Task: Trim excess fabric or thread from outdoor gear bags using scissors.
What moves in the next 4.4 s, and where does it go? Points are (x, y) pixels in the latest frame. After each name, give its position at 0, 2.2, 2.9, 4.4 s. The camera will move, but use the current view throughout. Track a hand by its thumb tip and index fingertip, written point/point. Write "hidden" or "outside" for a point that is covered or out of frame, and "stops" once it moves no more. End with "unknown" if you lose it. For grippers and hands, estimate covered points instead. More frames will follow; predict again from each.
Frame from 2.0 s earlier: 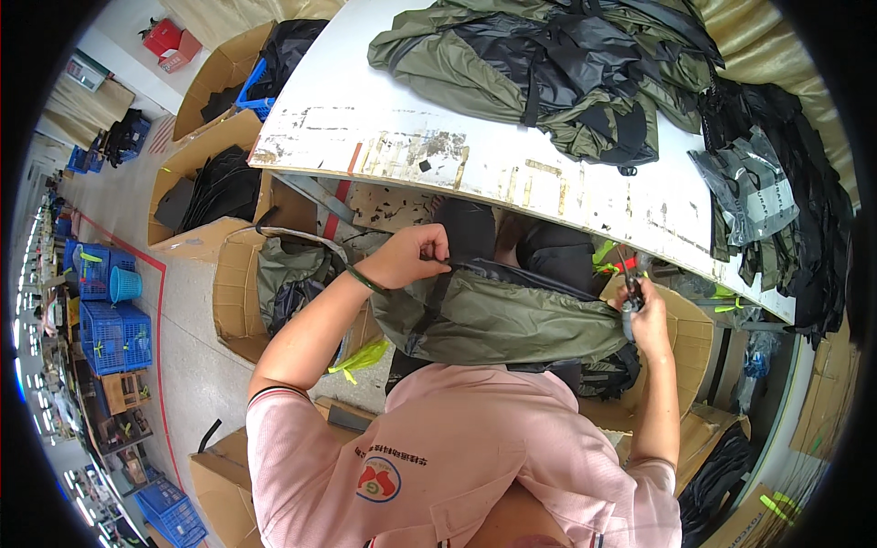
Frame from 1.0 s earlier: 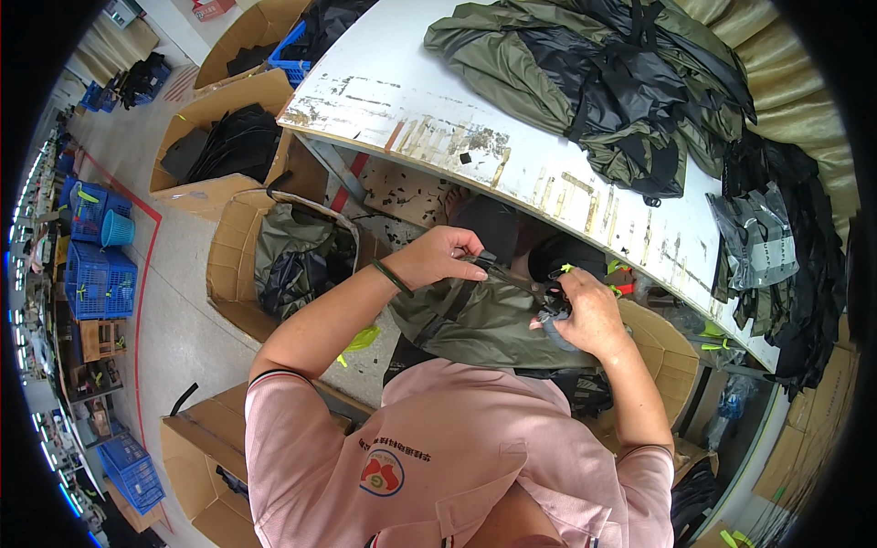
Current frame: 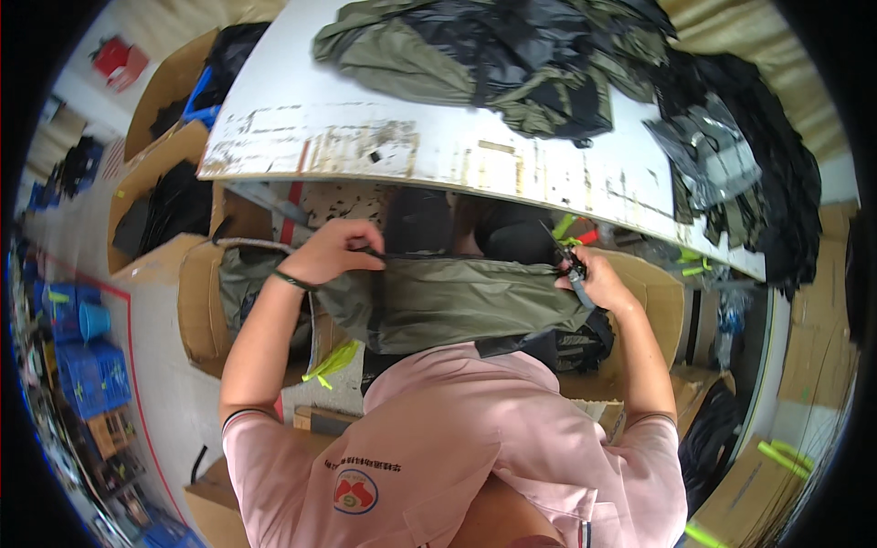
scissors with gray wrapped handles: (571, 269) (569, 295) (552, 296) (562, 297)
olive and black bag: (469, 301) hidden (481, 241) (448, 256)
right hand: (558, 282)/(569, 270) (572, 311)/(595, 286) (540, 301)/(559, 291) (567, 311)/(563, 289)

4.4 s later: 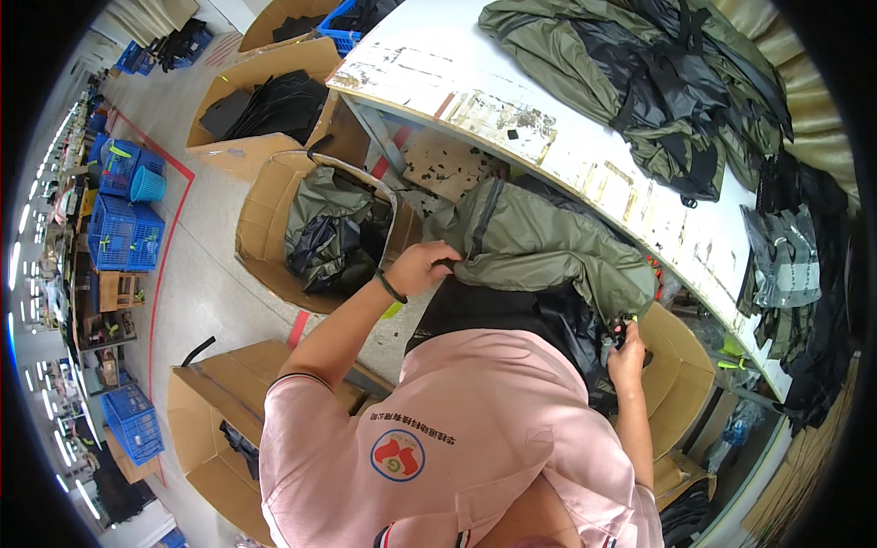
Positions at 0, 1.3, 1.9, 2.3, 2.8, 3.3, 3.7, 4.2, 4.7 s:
scissors with gray wrapped handles: (618, 333) (691, 301) (761, 348) (624, 295) (625, 305) (597, 284) (555, 272) (561, 279) (613, 352)
olive and black bag: (534, 253) (345, 214) stops
olive and black bag: (637, 93) (626, 158) (636, 284) (555, 277) (553, 284) (559, 305) (541, 300) (542, 308) (572, 256)
left hand: (441, 274)/(453, 253) (576, 99)/(579, 73) (521, 154)/(544, 161) (450, 208)/(458, 185) (452, 256)/(454, 240) (488, 266)/(490, 253) (502, 267)/(501, 252) (504, 272)/(502, 259) (528, 150)/(519, 130)
right hand: (617, 347)/(622, 325) (661, 293)/(684, 296) (757, 339)/(767, 334) (618, 306)/(625, 293) (620, 316)/(625, 304) (586, 312)/(613, 283) (554, 303)/(579, 267) (562, 305)/(589, 283) (586, 367)/(618, 346)

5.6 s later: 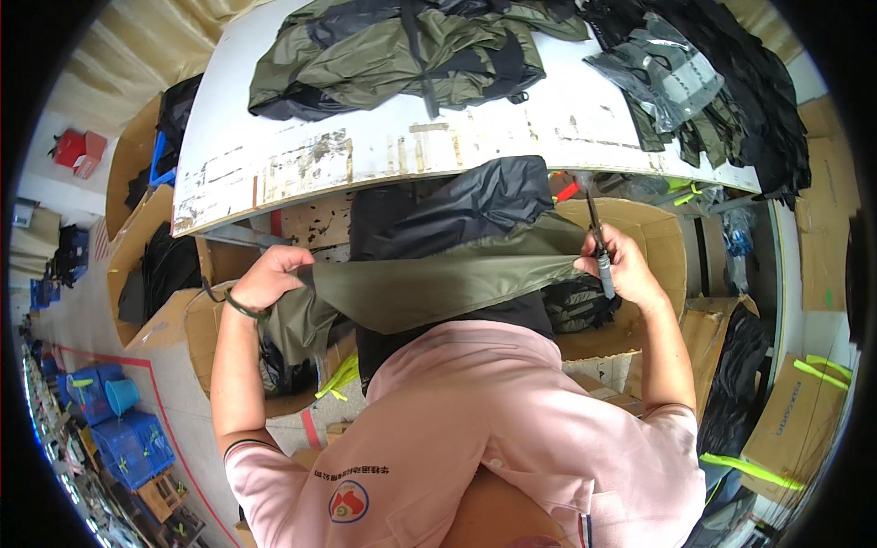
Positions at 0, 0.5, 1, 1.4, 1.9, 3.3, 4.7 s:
scissors with gray wrapped handles: (600, 247) (576, 223) (561, 170) (464, 33) (572, 170) (553, 265) (454, 252)
olive and black bag: (438, 267) (432, 266) (306, 287) (225, 355) (258, 329) stops
olive and black bag: (400, 66) (400, 66) (400, 66) (399, 59) (448, 121) (449, 283) (441, 288)
left hand: (317, 282)/(321, 275) (349, 241)/(356, 274) (167, 331)/(178, 331) (206, 404)/(200, 404) (334, 146)/(319, 100) (381, 333)/(384, 323) (388, 276)/(386, 263)
right hand: (583, 266)/(592, 254) (568, 236)/(576, 228) (546, 185)/(552, 176) (455, 40)/(473, 34) (531, 178)/(555, 164) (556, 283)/(551, 269) (469, 285)/(479, 233)

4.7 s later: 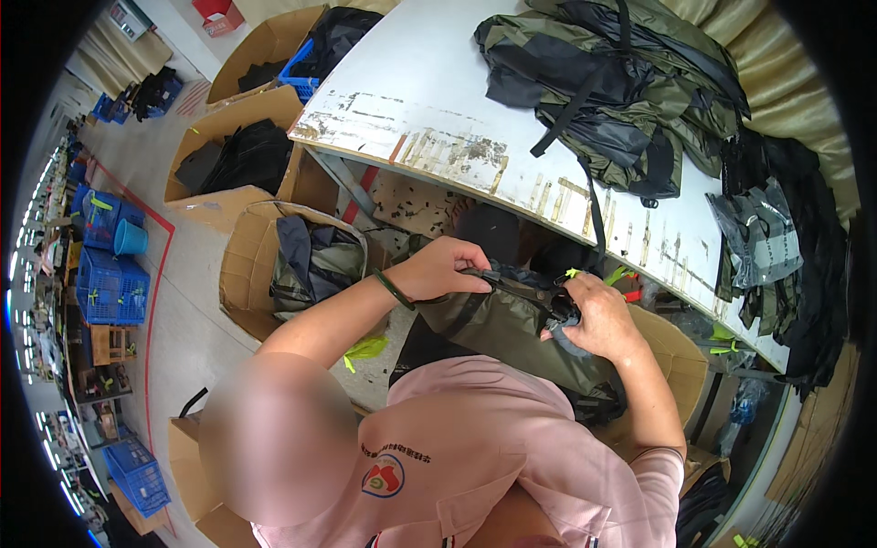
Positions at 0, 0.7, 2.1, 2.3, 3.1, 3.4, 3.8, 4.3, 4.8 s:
scissors with gray wrapped handles: (548, 301) (550, 301) (547, 309) (552, 310) (706, 299) (646, 307) (605, 366) (603, 374) (612, 381)
olive and black bag: (504, 323) (506, 327) (504, 327) (504, 327) (542, 300) (529, 287) (542, 290) (543, 288) (552, 295)
left hand: (485, 292)/(488, 280) (495, 294)/(492, 282) (497, 296)/(499, 287) (497, 297)/(499, 287) (494, 191)/(495, 181) (460, 252)/(462, 237) (472, 299)/(477, 296) (568, 366)/(584, 359) (569, 365)/(571, 357)
right hand: (547, 334)/(574, 297) (564, 325)/(576, 299) (545, 335)/(575, 312) (548, 339)/(574, 316) (681, 315)/(699, 305) (636, 316)/(639, 306) (607, 379)/(608, 358) (588, 376)/(599, 368) (598, 388)/(608, 379)

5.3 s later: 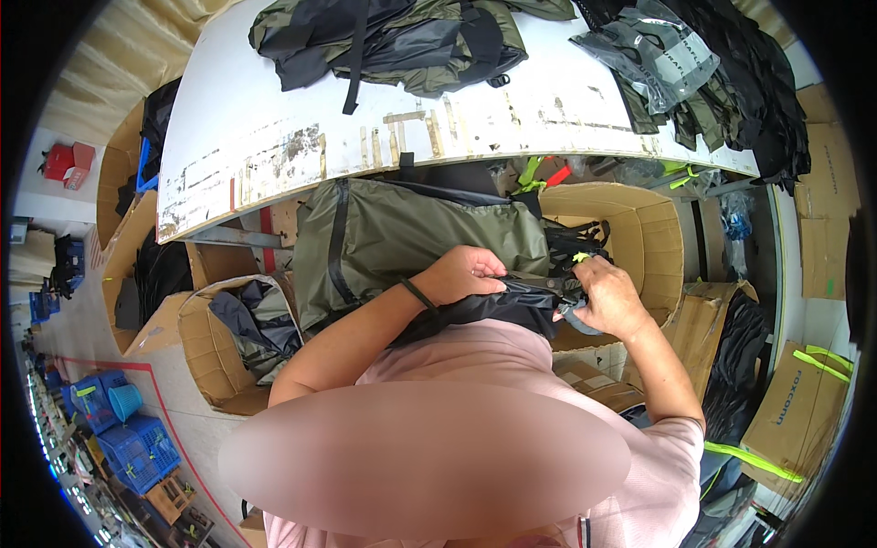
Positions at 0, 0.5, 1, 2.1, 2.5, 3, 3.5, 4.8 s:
scissors with gray wrapped handles: (562, 289) (560, 292) (562, 294) outside (449, 48) (647, 135) (530, 19) (568, 207)
olive and black bag: (418, 244) (419, 245) (420, 246) (243, 348) (238, 332) stops
olive and black bag: (391, 45) (391, 45) (391, 45) (365, 33) (359, 36) (360, 156) (182, 181) (433, 290)
olive and black bag: hidden hidden hidden outside (466, 5) (488, 87) (439, 86) (439, 86)
right hand: (568, 310)/(583, 278) (561, 312)/(581, 282) (556, 317)/(584, 294) (421, 4)/outside (416, 62)/(438, 47) (626, 128)/(640, 131) (493, 26)/(508, 13) (567, 217)/(557, 197)

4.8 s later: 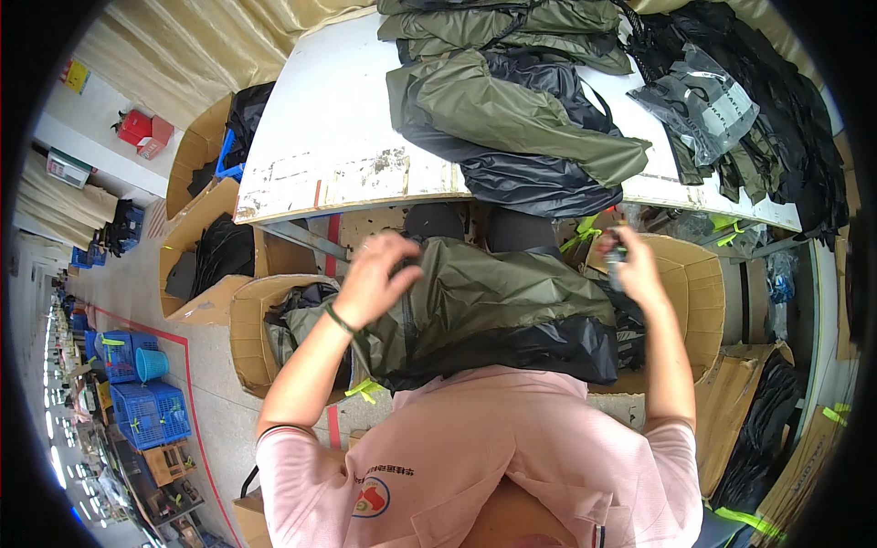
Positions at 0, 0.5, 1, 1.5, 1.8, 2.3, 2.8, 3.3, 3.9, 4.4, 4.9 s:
scissors with gray wrapped handles: (617, 249) (627, 254) (623, 250) (575, 229) (596, 251) (580, 233) (517, 232) (517, 238) (527, 240) (527, 227) (528, 228)
olive and black bag: (486, 312) (463, 292) (503, 280) (497, 273) (504, 282) (500, 296) (482, 297) (483, 300) (481, 303) (479, 296) hidden
left hand: (422, 279)/(418, 249) (307, 230)/(326, 221) (410, 259)/(406, 230) (431, 227)/(425, 202) (433, 238)/(434, 237) (444, 283)/(446, 262) (456, 266)/(462, 246) (459, 266)/(465, 251) (459, 269)/(466, 253) (454, 253)/(461, 240) unknown
right hand: (615, 259)/(607, 238) (611, 256)/(619, 242) (615, 255)/(615, 240) (575, 242)/(573, 218) (587, 266)/(591, 251) (572, 252)/(587, 226) (532, 256)/(539, 211) (532, 264)/(538, 220) (536, 263)/(553, 227) (560, 242)/(550, 207) (559, 244)/(549, 207)

